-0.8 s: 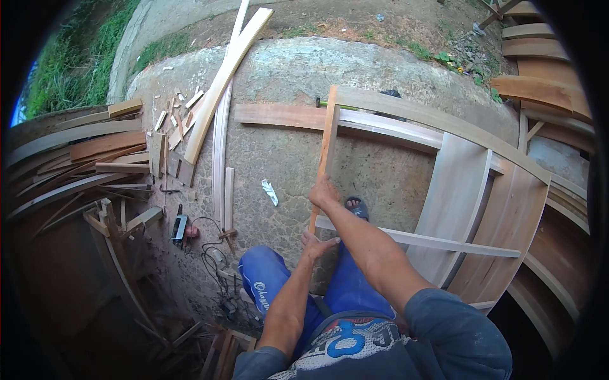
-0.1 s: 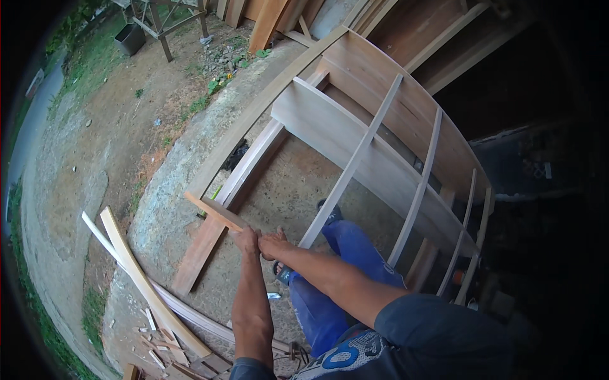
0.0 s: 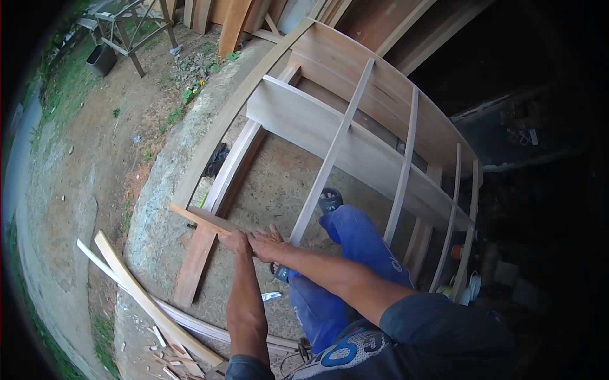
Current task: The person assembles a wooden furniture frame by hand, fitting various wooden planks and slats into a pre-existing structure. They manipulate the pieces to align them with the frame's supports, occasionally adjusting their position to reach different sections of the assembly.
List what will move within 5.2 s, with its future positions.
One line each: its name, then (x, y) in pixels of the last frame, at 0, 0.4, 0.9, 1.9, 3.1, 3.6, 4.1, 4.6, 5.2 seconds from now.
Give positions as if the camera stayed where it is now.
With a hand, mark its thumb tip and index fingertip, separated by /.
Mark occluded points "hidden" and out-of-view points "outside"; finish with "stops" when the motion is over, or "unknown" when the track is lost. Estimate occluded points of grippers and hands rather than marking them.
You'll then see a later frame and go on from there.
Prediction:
wide reddish-brown wooden plank: (278, 251) (320, 268) (334, 274) (352, 276) (355, 272) (359, 274) (361, 276) (360, 278) (341, 273)
thin pale wooden slat: (408, 157) (408, 157) (408, 157) (401, 205) (394, 211) (399, 208) (402, 205) (403, 210) (409, 196)
left hand: (235, 228)/(229, 228) (228, 229)/(221, 229) (217, 227)/(217, 227) (347, 264)/(343, 260) (360, 288)/(358, 272) (363, 284)/(357, 273) (364, 269)/(357, 273) (368, 274)/(357, 277) (372, 273)/(357, 272)
right hand: (255, 252)/(251, 234) (447, 187)/(453, 162) (481, 277)/(486, 269) (373, 258)/(360, 263) (380, 254)/(372, 254) (378, 254)/(370, 253) (394, 276)/(391, 277) stops

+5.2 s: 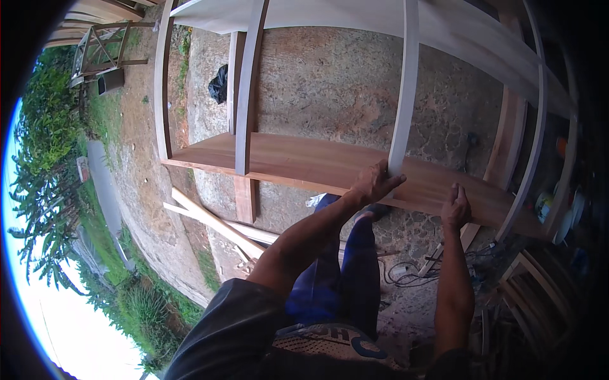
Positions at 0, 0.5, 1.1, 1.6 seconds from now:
wide reddish-brown wooden plank: (366, 174) (387, 178) (392, 181) (407, 195)
thin pale wooden slat: (412, 28) (414, 41) (409, 47) (427, 25)
left hand: (404, 177)/(390, 172) (401, 172)/(386, 175) (397, 169)/(382, 178) (385, 157)/(374, 146)
right hand: (456, 186)/(457, 185) (456, 166)/(453, 166) (438, 157)/(443, 150) (429, 179)/(440, 175)

